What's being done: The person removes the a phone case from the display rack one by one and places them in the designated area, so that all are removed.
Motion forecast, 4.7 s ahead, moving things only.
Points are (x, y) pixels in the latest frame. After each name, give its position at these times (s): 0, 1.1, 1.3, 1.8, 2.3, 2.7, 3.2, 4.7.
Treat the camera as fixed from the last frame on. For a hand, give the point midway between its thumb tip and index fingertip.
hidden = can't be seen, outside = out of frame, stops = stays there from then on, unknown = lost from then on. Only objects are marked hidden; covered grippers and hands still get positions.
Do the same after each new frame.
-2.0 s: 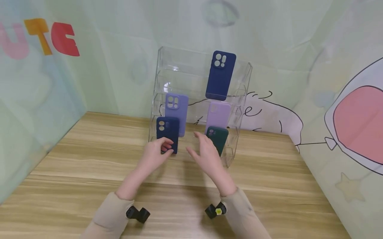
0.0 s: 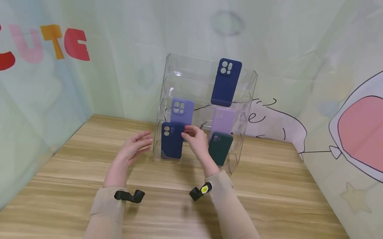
navy blue phone case: (172, 141) (172, 141) (172, 140) (175, 137) (176, 135) (176, 140) (169, 153) (151, 183)
right hand: (176, 130) (175, 132) (176, 131) (179, 129) (181, 127) (183, 129) (177, 139) (157, 166)

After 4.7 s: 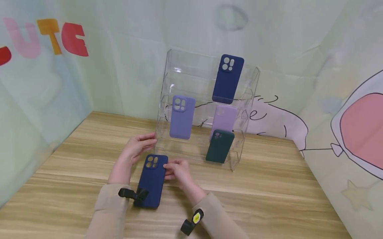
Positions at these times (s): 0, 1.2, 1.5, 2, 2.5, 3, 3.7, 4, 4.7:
right hand: (158, 164) (154, 167) (154, 167) (154, 167) (157, 164) (167, 156) (193, 142) (207, 136) (225, 137)

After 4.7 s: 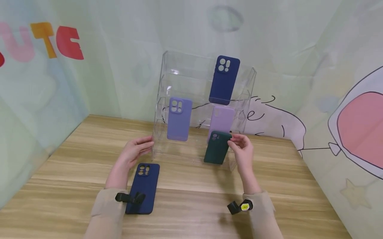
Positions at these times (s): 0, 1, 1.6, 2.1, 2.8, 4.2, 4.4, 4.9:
dark green phone case: (218, 147) (218, 148) (217, 149) (218, 148) (218, 144) (184, 167) (179, 170) (170, 181)
right hand: (223, 138) (223, 140) (221, 141) (221, 141) (222, 137) (190, 151) (186, 154) (175, 163)

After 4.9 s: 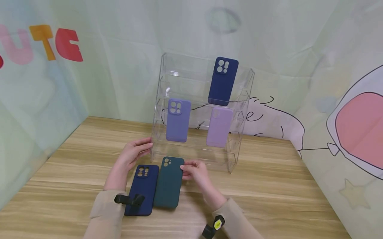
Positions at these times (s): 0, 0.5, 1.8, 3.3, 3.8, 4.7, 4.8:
dark green phone case: (169, 183) (166, 189) stops
right hand: (175, 164) (171, 170) (171, 173) (184, 141) (183, 126) (185, 105) (185, 105)

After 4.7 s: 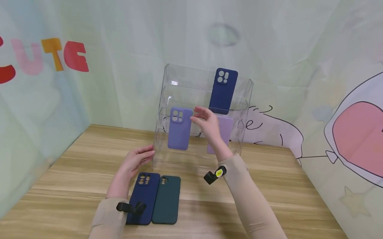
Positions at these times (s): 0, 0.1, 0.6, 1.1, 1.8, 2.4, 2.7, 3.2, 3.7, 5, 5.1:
periwinkle purple phone case: (180, 129) (180, 129) (180, 128) (180, 129) (180, 129) (181, 126) (183, 124) (187, 122) (188, 132) (192, 168) (192, 170)
right hand: (186, 113) (186, 112) (184, 114) (183, 116) (183, 116) (184, 115) (186, 112) (191, 110) (194, 118) (196, 149) (196, 151)

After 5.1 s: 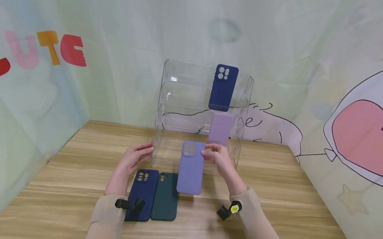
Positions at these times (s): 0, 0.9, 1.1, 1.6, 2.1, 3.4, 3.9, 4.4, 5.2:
periwinkle purple phone case: (191, 167) (191, 188) (191, 192) (190, 196) (190, 198) stops
right hand: (196, 149) (195, 168) (194, 171) (193, 177) (192, 179) (215, 148) (231, 121) (230, 120) (225, 121)

